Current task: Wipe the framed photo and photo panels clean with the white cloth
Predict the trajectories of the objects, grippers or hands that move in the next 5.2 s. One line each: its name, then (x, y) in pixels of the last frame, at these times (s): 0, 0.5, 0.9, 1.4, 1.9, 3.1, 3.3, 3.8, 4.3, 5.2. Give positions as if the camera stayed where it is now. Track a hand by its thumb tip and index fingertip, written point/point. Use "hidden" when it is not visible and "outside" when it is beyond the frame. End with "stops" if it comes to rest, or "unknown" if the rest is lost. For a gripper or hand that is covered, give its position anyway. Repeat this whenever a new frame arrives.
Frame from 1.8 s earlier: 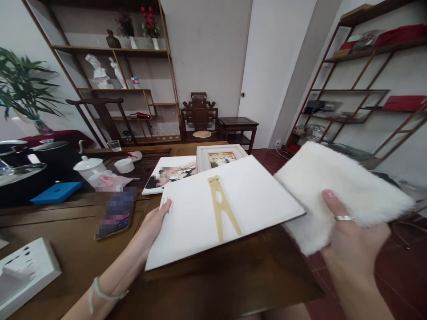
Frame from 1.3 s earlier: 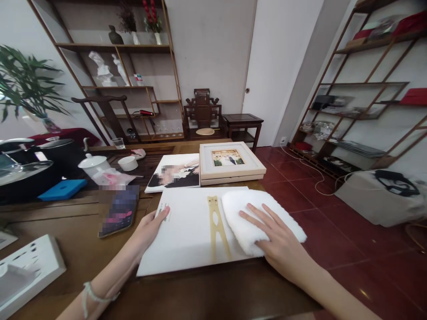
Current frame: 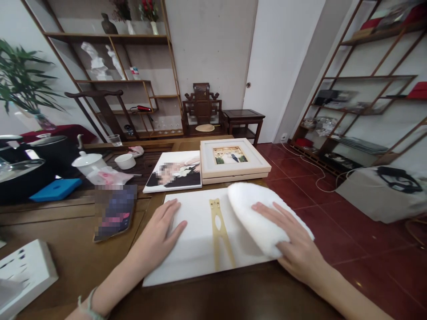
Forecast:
fluffy white cloth: (268, 219) (261, 211) (262, 210) (256, 204) (262, 225) (260, 221) (247, 204) (246, 242) (225, 254) (223, 249)
right hand: (277, 240)/(273, 254) (270, 236)/(260, 242) (271, 232)/(259, 238) (262, 226)/(249, 228) (271, 258)/(254, 260) (266, 250)/(251, 250) (244, 225)/(227, 219) (247, 279)/(230, 279) (206, 296)/(204, 292) (207, 295)/(199, 285)

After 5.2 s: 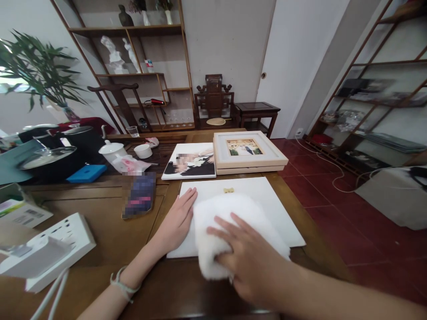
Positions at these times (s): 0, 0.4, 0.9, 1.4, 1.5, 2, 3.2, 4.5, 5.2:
fluffy white cloth: (239, 233) (217, 211) (238, 208) (207, 189) (221, 190) (281, 216) (277, 209) (256, 211) (243, 193)
left hand: (193, 208)/(201, 193) (190, 204)/(194, 186) (196, 207)/(202, 197) stops
right hand: (224, 271)/(216, 262) (208, 244)/(198, 239) (245, 233)/(231, 230) (191, 186)/(193, 191) (205, 187)/(206, 191) (295, 250)/(278, 249) (282, 235)/(271, 236) (250, 244)/(238, 239) (231, 217)/(221, 211)

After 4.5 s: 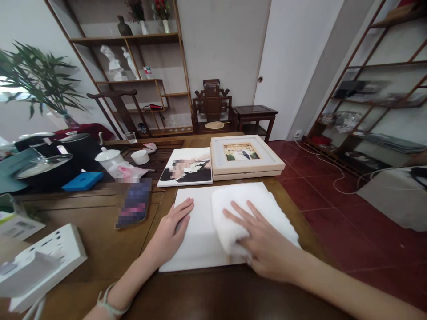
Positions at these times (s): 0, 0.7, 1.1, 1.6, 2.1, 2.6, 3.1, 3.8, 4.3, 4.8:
fluffy white cloth: (252, 220) (239, 200) (247, 243) (228, 214) (233, 213) (219, 256) (225, 206) (273, 200) (270, 208) (276, 222)
left hand: (191, 216)/(198, 205) (191, 217)/(197, 205) (191, 216)/(197, 205) (190, 216)/(197, 205) (190, 216)/(196, 204) (183, 212)/(194, 204) (193, 219)/(200, 212) stops
right hand: (246, 255)/(235, 250) (227, 226)/(217, 219) (239, 285)/(227, 278) (215, 254)/(207, 245) (224, 241)/(212, 236) (212, 316)/(197, 295) (197, 200)/(202, 207) (251, 194)/(254, 202) (274, 237)/(261, 240) (288, 253)/(272, 256)

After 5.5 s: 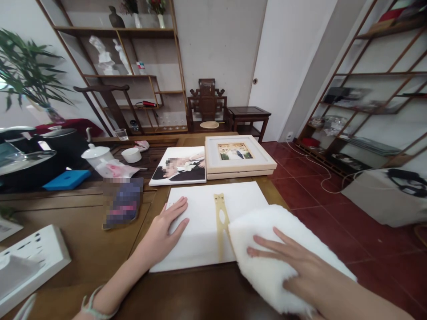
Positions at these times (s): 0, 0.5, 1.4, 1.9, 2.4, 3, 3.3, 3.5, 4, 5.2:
fluffy white cloth: (286, 257) (254, 193) (242, 206) (232, 211) (234, 247) (218, 195) (229, 249) (230, 266) (202, 225) (232, 194)
left hand: (189, 219)/(191, 203) (189, 220)/(191, 204) (189, 219)/(191, 204) (189, 219)/(192, 204) (188, 219)/(192, 204) (188, 219)/(192, 205) (186, 220)/(191, 205) (188, 220)/(191, 204) (171, 210)/(180, 197) (186, 219)/(192, 209)
right hand: (308, 301)/(287, 308) (245, 209)/(236, 206) (232, 236)/(221, 232) (222, 238)/(209, 236) (213, 286)/(204, 277) (207, 217)/(196, 215) (207, 293)/(200, 278) (210, 302)/(196, 289) (191, 269)/(184, 260) (211, 185)/(215, 193)

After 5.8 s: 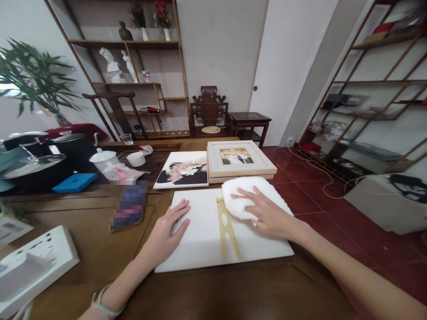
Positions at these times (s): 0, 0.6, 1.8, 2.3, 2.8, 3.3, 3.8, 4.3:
fluffy white cloth: (255, 200) (265, 216) (256, 202) (275, 249) (240, 200) (246, 242) (229, 216) (227, 215)
right hand: (255, 222)/(245, 224) (272, 240)/(259, 244) (244, 211)/(236, 210) (281, 284)/(269, 284) (226, 214)/(218, 212) (238, 279)/(223, 279) (222, 251)/(210, 246) (214, 232)/(208, 228)

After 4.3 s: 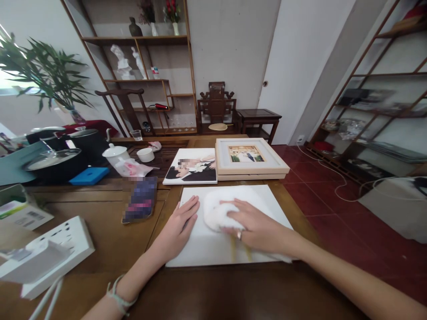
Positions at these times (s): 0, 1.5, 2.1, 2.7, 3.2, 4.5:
fluffy white cloth: (238, 213) (227, 251) (211, 198) (271, 203) (270, 207) (293, 250)
left hand: (198, 215)/(205, 204) (187, 209)/(196, 198) (201, 218)/(206, 210) stops
right hand: (225, 231)/(217, 226) (217, 300)/(204, 286) (188, 192)/(195, 199) (257, 202)/(255, 208) (270, 232)/(261, 235) (306, 286)/(293, 292)

